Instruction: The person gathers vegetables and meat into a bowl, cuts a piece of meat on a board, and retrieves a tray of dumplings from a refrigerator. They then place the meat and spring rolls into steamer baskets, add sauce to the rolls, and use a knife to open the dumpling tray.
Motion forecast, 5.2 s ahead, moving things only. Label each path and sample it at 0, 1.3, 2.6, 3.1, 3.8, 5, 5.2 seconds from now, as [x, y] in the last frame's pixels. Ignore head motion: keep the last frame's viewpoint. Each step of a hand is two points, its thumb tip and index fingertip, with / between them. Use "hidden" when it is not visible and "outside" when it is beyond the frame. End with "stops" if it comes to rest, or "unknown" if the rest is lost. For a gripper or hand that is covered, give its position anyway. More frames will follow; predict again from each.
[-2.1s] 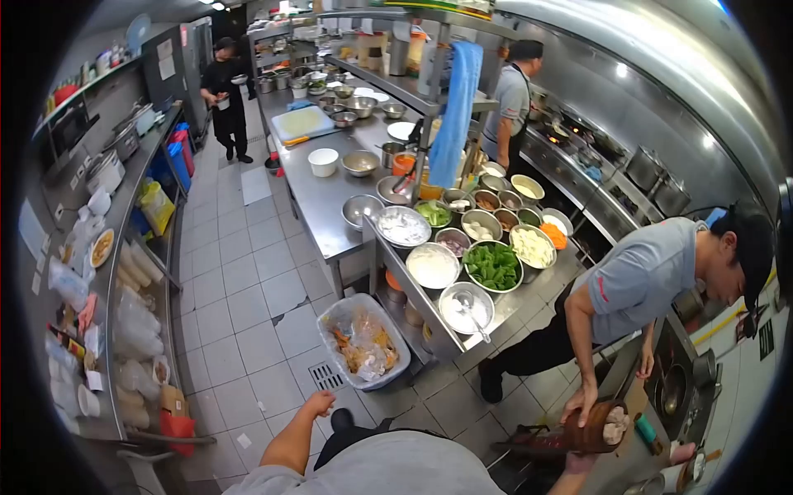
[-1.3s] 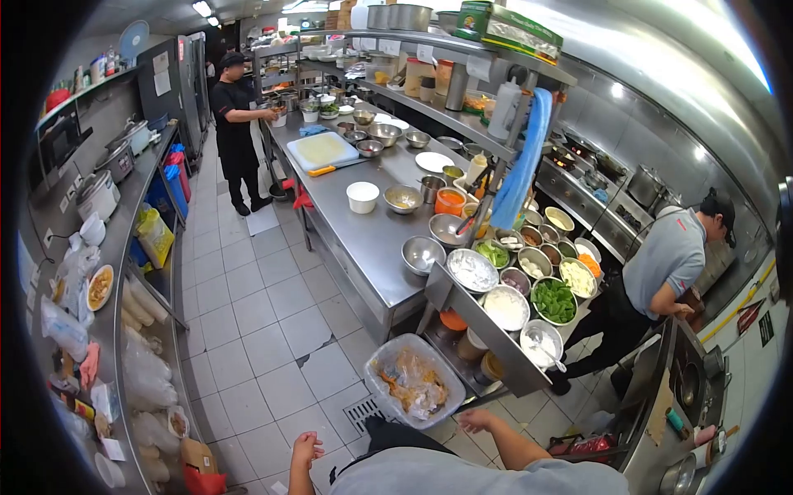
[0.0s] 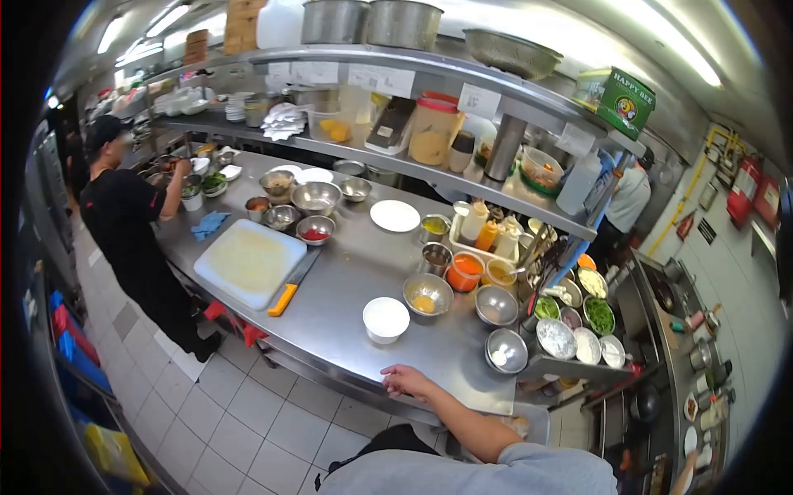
small steel mixing bowl: [506, 350] [506, 350] [528, 328] [519, 331] [532, 333] [542, 331] [492, 320]
bok choy stalk: hidden hidden hidden [602, 301] [599, 304] [557, 307] [500, 292]
left hand: [267, 492]/[269, 492] [397, 315]/[395, 322] [515, 318]/[526, 311] [513, 319]/[512, 317] [527, 319]/[525, 315] [531, 319]/[529, 313] [479, 318]/[475, 310]
right hand: [386, 379]/[381, 374] [420, 384]/[423, 380] [613, 303]/[613, 296] [611, 300]/[614, 295] [603, 307]/[600, 304] [572, 287]/[569, 284] [553, 292]/[554, 288]

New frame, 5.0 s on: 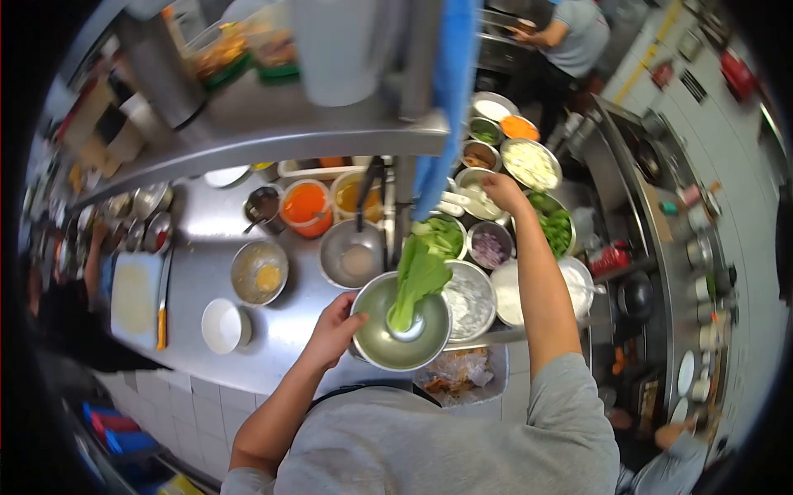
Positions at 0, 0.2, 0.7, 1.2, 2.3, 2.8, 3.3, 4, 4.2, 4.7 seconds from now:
small steel mixing bowl: [400, 322] [307, 323] [183, 351] [182, 326] stops
bok choy stalk: [418, 281] [297, 284] [167, 350] [166, 335] stops
white fish ball: hidden hidden hidden [303, 376] hidden [134, 308] [140, 318] [132, 314] [131, 314] [133, 320]
orange-handled knife: [164, 306] [164, 306] [164, 306] [164, 306] [165, 312] [172, 333] [156, 356] [141, 354] [145, 345] [162, 349]
left hand: [366, 315]/[367, 299] [277, 336]/[274, 320] [184, 372]/[179, 369] [181, 363]/[187, 357] [135, 340]/[131, 328] [131, 314]/[130, 307] [132, 323]/[130, 317] [125, 321]/[125, 318] stops
right hand: [486, 189]/[482, 183] [467, 190]/[468, 182] [487, 175]/[491, 169] [289, 393]/[281, 372] [156, 337]/[154, 326] [160, 355]/[168, 337] [151, 389]/[156, 380] [137, 388]/[140, 380] [142, 380]/[146, 374] [147, 366]/[157, 364]

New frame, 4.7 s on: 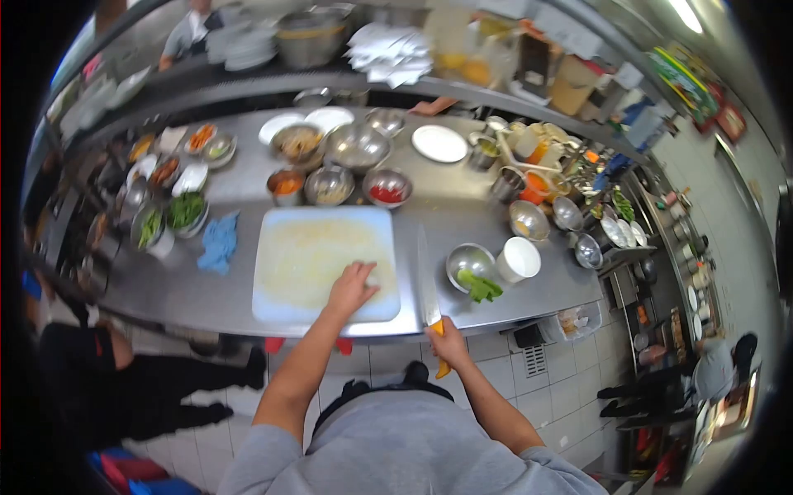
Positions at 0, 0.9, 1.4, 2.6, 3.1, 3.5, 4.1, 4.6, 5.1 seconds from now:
small steel mixing bowl: [471, 269] [471, 269] [471, 269] [400, 364] [288, 434] [248, 467] [180, 458] [168, 459] [138, 487]
bok choy stalk: [477, 285] [477, 285] [477, 285] [413, 386] [299, 452] [260, 482] [189, 461] [174, 460] [143, 490]
white fish ball: [372, 280] [403, 324] [479, 276] [409, 353] [284, 435] [236, 468] [168, 454] [159, 459] [129, 485]
orange-handled knife: [431, 307] [417, 268] stops
left hand: [376, 285]/[373, 270] [407, 308]/[410, 305] [459, 270]/[450, 261] [391, 391]/[384, 375] [284, 456]/[281, 450] [257, 487]/[258, 488] [193, 476]/[194, 476] [179, 475]/[180, 475] outside
right hand: [427, 329]/[435, 323] [461, 358]/[457, 356] [521, 379]/[520, 381] [487, 363]/[489, 366] [380, 408]/[379, 405] [282, 403]/[275, 395] [159, 383]/[161, 382] [191, 423]/[190, 423] [124, 445]/[117, 435]

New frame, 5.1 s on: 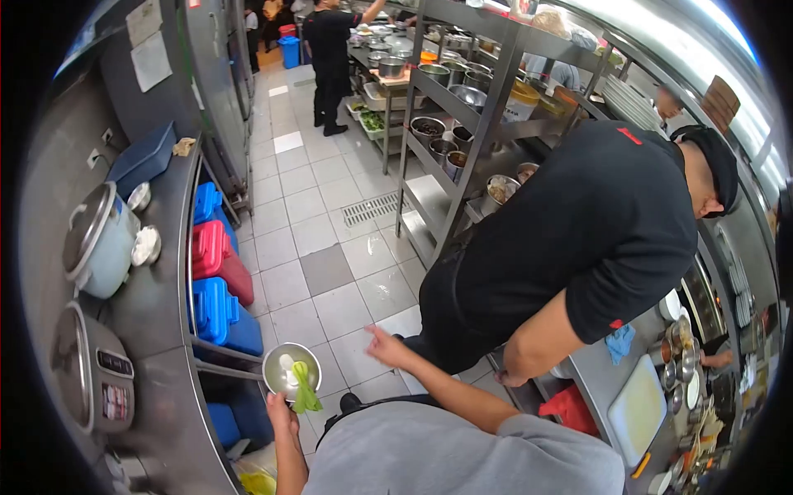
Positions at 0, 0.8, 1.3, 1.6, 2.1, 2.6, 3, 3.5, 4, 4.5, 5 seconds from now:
small steel mixing bowl: [291, 371] [296, 247] [297, 220] [301, 224] [283, 262] [332, 264] [334, 264] [328, 322] [338, 335] [366, 410] [414, 424]
bok choy stalk: [304, 387] [296, 268] [294, 238] [298, 241] [275, 279] [320, 277] [320, 274] [315, 326] [324, 343] [350, 420] [400, 435]
white fish ball: [286, 363] [295, 244] [297, 217] [303, 219] [288, 257] [339, 259] [340, 261] [336, 322] [343, 332] [372, 405] [418, 417]
piece of brown braised meat: hidden [541, 188] [555, 191] [565, 193] [382, 315] [391, 345] [375, 372] [312, 458] outside outside outside
left hand: [284, 393]/[280, 386] [280, 269]/[281, 265] [281, 230]/[281, 235] [284, 235]/[286, 239] [266, 273]/[266, 272] [312, 267]/[318, 264] [315, 262]/[319, 259] [315, 307]/[317, 304] [322, 324]/[321, 325] [339, 396]/[341, 394] [386, 419]/[392, 413]
right hand: [365, 349]/[364, 328] [527, 167]/[530, 167] [539, 176]/[542, 177] [547, 164]/[552, 168] [377, 301]/[377, 305] [394, 333]/[393, 337] [366, 365]/[375, 368] [304, 458]/[306, 465] outside outside outside

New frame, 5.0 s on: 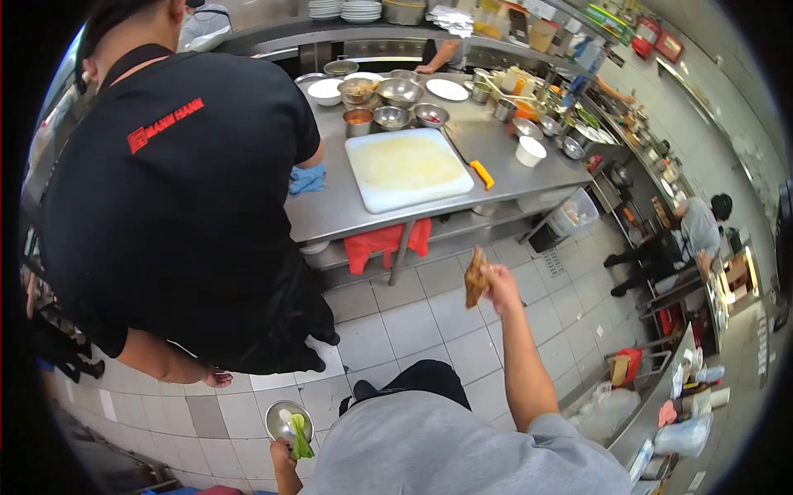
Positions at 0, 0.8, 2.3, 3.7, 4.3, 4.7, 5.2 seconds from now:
small steel mixing bowl: [289, 422] [350, 411] [381, 362] [329, 236] [297, 189] stops
bok choy stalk: [300, 437] [367, 417] [401, 360] [344, 247] [301, 203] stops
white fish ball: [285, 416] [340, 410] [368, 364] [319, 239] [295, 191] [295, 191] hidden
piece of brown braised meat: [475, 277] [413, 144] stops
small blue cloth: [307, 179] [307, 179] [344, 225] [346, 174] stops
plastic-wrapped marinated meat: hidden hidden hidden hidden [147, 175] [148, 191] [150, 206]
left hand: [287, 439]/[285, 432] [360, 427]/[363, 428] [399, 365]/[394, 365] [319, 252]/[316, 253] [196, 235]/[193, 235] [152, 207]/[145, 200] [151, 218]/[146, 207]
right hand: [484, 267]/[488, 274] [344, 183]/[334, 177] [353, 208]/[341, 204] [339, 215]/[338, 211] [315, 150]/[314, 151] [277, 154]/[278, 154] [263, 173]/[264, 171]

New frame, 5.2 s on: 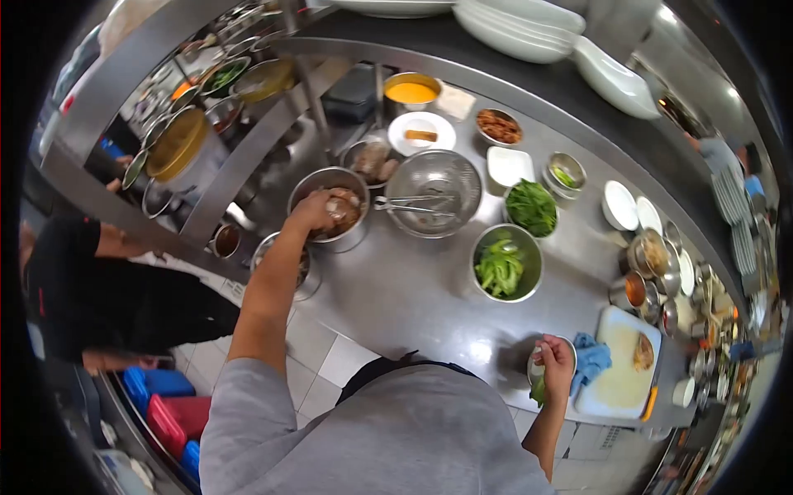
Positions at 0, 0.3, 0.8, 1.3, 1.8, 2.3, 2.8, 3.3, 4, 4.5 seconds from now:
small steel mixing bowl: [546, 364] [546, 364] [546, 364] [546, 364] [548, 363] [469, 397] [383, 437] [249, 440] [157, 374] [138, 355]
bok choy stalk: [539, 387] [539, 387] [541, 386] [542, 385] [544, 384] [484, 415] [393, 455] [257, 453] [165, 381] [143, 362]
white fish ball: hidden hidden hidden hidden [540, 350] [464, 393] [366, 430] [249, 444] [158, 380] hidden
plastic-wrapped marinated meat: [338, 205] [305, 175] [289, 166] [329, 208] [329, 208] [329, 208] [329, 208] [329, 208] [329, 208] hidden
left hand: [332, 225]/[329, 195] [305, 186]/[298, 166] [286, 173]/[280, 150] [345, 219]/[347, 198] [466, 382]/[475, 371] [446, 412]/[445, 406] [367, 451]/[359, 454] [247, 453]/[244, 455] [159, 392]/[159, 394] [140, 372]/[139, 372]
right hand: [544, 346]/[544, 338] [528, 322]/[526, 315] [484, 316]/[486, 300] [530, 356]/[533, 343] [554, 379]/[563, 373] [502, 397]/[499, 380] [397, 455]/[396, 433] [256, 457]/[253, 442] [172, 355]/[172, 347] [173, 327]/[178, 326]

